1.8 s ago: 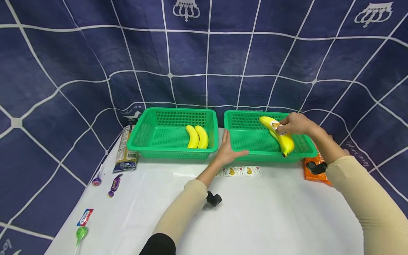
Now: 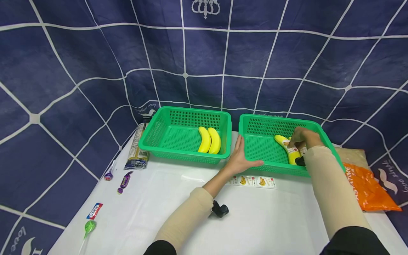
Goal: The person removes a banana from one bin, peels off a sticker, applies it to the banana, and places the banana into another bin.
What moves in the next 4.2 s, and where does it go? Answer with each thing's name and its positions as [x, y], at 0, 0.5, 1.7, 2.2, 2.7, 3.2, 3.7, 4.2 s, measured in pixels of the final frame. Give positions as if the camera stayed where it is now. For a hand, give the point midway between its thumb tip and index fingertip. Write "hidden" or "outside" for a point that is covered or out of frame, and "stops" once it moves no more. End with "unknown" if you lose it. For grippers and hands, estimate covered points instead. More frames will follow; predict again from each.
yellow banana with a sticker: [290, 149] [291, 149] [288, 147] [292, 150] [294, 156] stops

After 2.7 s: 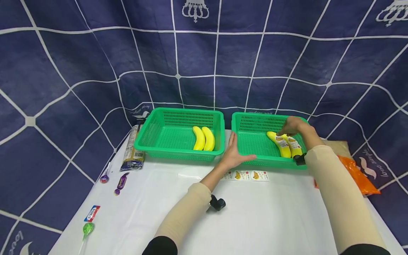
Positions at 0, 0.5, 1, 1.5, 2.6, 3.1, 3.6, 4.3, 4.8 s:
right hand: [280, 134] [280, 138] [278, 138] [274, 141] [261, 146] [256, 148] [246, 145] [219, 138] [206, 130]

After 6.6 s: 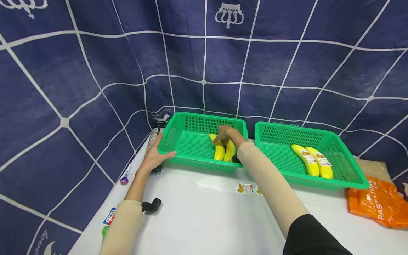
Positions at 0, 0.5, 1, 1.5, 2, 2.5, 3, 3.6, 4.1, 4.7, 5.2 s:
yellow banana: [219, 147] [218, 148] [218, 148] [219, 145] [224, 137] [237, 136] [254, 147] [271, 175] [267, 206] [264, 223] [262, 229]
right hand: [215, 142] [213, 144] [214, 144] [215, 139] [221, 132] [233, 131] [251, 142] [264, 170] [261, 199] [258, 216] [256, 223]

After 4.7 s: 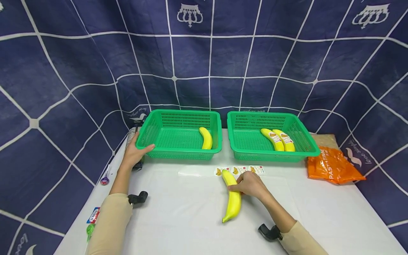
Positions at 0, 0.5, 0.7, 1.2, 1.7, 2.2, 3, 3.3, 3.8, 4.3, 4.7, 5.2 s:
right hand: [231, 192] [230, 198] [230, 198] [230, 199] [230, 199] [230, 199] [230, 200] [229, 201] [228, 201] [229, 198] [230, 178] [220, 172]

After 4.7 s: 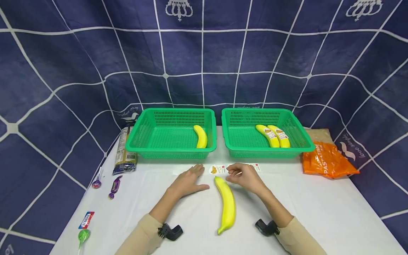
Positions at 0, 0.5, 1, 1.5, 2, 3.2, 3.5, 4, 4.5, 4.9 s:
white sticker with banana picture: [217, 169] [217, 169] [215, 170] [215, 170] [215, 170] [221, 170] [227, 168] [229, 170] [233, 172] [234, 179]
left hand: [204, 179] [204, 180] [204, 180] [204, 180] [204, 179] [204, 178] [203, 178] [206, 178] [221, 195] [222, 199]
right hand: [225, 177] [216, 171] [211, 171] [210, 172] [211, 169] [219, 169] [224, 165] [227, 166] [232, 168] [233, 175]

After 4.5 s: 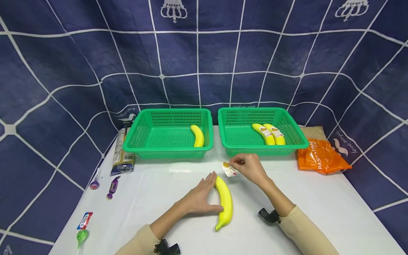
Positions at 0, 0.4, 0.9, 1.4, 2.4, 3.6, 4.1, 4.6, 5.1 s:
white sticker with banana picture: [229, 169] [230, 176] [227, 185] [225, 193] stops
right hand: [228, 165] [229, 173] [227, 183] [224, 191] [223, 193] [226, 190] stops

